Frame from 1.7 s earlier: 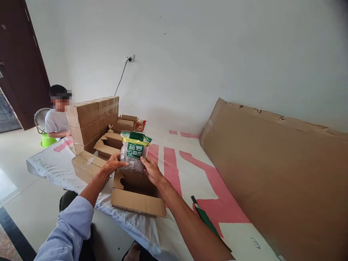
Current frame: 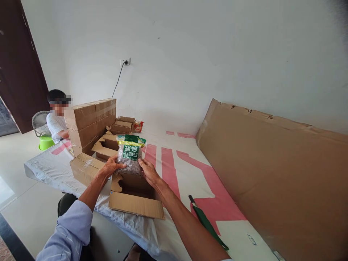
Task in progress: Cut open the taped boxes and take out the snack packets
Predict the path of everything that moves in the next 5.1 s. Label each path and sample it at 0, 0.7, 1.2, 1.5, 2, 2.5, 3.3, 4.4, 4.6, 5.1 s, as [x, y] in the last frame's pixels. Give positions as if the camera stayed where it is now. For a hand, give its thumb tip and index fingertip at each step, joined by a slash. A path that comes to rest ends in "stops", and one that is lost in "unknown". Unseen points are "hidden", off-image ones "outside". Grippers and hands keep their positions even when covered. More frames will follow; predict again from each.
small cardboard box: [136, 194] [136, 194] [136, 194] [136, 194] [136, 194] [136, 194] hidden [117, 160] [114, 154] [115, 151]
green and yellow snack packet: [130, 153] [138, 149] [162, 145] [186, 145] [186, 152] [179, 150] [169, 148] [107, 142] hidden hidden
small cardboard box: [106, 147] [106, 147] [111, 144] [113, 143] [120, 139] stops
right hand: [138, 159]/[135, 161] [142, 160]/[139, 155] [163, 155]/[161, 153] [184, 159]/[182, 156] [187, 166]/[185, 164] [180, 164]/[179, 160] [171, 161]/[172, 158] [124, 147]/[125, 149] [132, 147]/[132, 149] [137, 167]/[136, 165]

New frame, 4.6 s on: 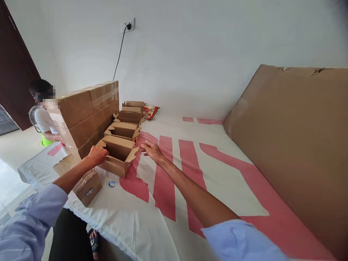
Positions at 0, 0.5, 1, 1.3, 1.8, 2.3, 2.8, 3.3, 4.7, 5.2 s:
small taped cardboard box: [83, 183] [83, 183] [79, 186] [111, 220] [128, 255] [133, 253] [135, 251] [138, 245] [137, 253] [136, 252]
green utility knife: [257, 256] [257, 256] [256, 256] [255, 256] [188, 227] [173, 206] [169, 194] [169, 187] [160, 223] [148, 212]
left hand: [104, 157]/[106, 160] [104, 160]/[109, 152] [71, 163]/[68, 162] [98, 188]/[94, 179] [110, 201]/[109, 188] [109, 201]/[113, 199] [106, 207]/[113, 204] [112, 203]/[115, 203] [115, 208]/[122, 197] [115, 207]/[124, 197]
right hand: [139, 145]/[138, 146] [148, 176]/[146, 170] [252, 254]/[254, 247] outside/[256, 260] [199, 235]/[184, 228] [179, 215]/[168, 204] [177, 206]/[169, 196] [177, 198]/[168, 192] [168, 219]/[165, 222] [158, 207]/[160, 216]

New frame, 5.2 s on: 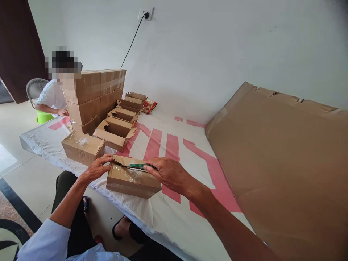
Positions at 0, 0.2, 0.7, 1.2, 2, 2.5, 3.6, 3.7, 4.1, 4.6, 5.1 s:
small taped cardboard box: [134, 178] [135, 178] [138, 178] [139, 177] [141, 176] [139, 176] [140, 178] [141, 178] [141, 180] [140, 179] [144, 181]
green utility knife: [140, 167] [141, 167] [149, 168] [164, 171] [213, 207] stops
white snack packet: hidden hidden hidden hidden hidden hidden [137, 173] [137, 173] [137, 173] [133, 175] [150, 160]
left hand: [113, 169]/[120, 163] [113, 169]/[121, 163] [113, 169]/[123, 162] [114, 167]/[121, 156] [117, 168]/[122, 158] [116, 168]/[123, 158] [119, 187]/[122, 157] [120, 186]/[123, 158] [123, 173]/[123, 159] [115, 169]/[117, 157] [124, 172]/[119, 152]
right hand: [147, 166]/[147, 173] [146, 165]/[151, 174] [157, 167]/[157, 175] [174, 168]/[173, 176] [156, 181]/[154, 169] [144, 184]/[144, 176] [157, 176]/[155, 175] [167, 175]/[163, 173] [164, 180]/[164, 179] [147, 176]/[145, 174] [159, 150]/[159, 150]

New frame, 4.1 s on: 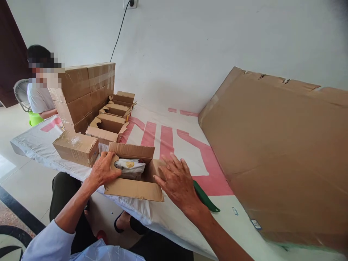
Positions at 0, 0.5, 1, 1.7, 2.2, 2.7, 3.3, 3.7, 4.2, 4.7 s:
white snack packet: [130, 167] [127, 170] [139, 155] [135, 142] [137, 120] [135, 138] [134, 134] [132, 135] [132, 135] [140, 134]
left hand: [117, 169]/[117, 156] [108, 166]/[110, 155] [117, 168]/[111, 149] [119, 138]/[114, 136] [124, 133]/[122, 127] [120, 144]/[120, 140] [120, 145]/[122, 136] [120, 145]/[121, 137] [120, 145]/[121, 138] [121, 145]/[123, 135]
right hand: [157, 172]/[158, 171] [141, 170]/[140, 168] [149, 143]/[149, 143] [152, 135]/[149, 132] [151, 125]/[149, 126] [147, 143]/[143, 144] [144, 140]/[142, 140] [142, 140]/[141, 143] [142, 142]/[141, 144] [149, 140]/[145, 140]

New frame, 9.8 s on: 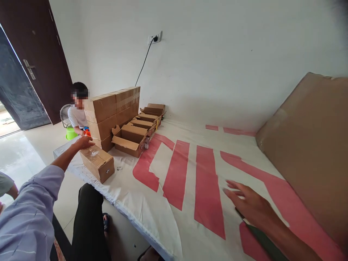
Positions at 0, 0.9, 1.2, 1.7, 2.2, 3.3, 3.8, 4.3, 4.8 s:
green utility knife: [260, 236] [272, 244] [219, 209] [169, 185] [173, 184] [174, 184] [174, 181] [175, 182] [178, 185]
small taped cardboard box: [97, 162] [136, 186] [141, 188] [143, 191] [148, 193] [148, 195] [148, 192] [147, 192] [150, 195]
left hand: [96, 144]/[94, 143] [120, 175]/[118, 164] [121, 174]/[122, 166] [121, 175]/[123, 169] [124, 178]/[126, 172] [123, 178]/[125, 174] [128, 178]/[124, 176] [127, 177]/[128, 179] [127, 181]/[130, 185]
right hand: [216, 180]/[214, 176] [270, 249]/outside [231, 220]/[222, 223] [179, 194]/[174, 201] [184, 196]/[179, 201] [183, 194]/[178, 199] [182, 190]/[175, 193] [183, 191]/[176, 194] [185, 194]/[179, 197]

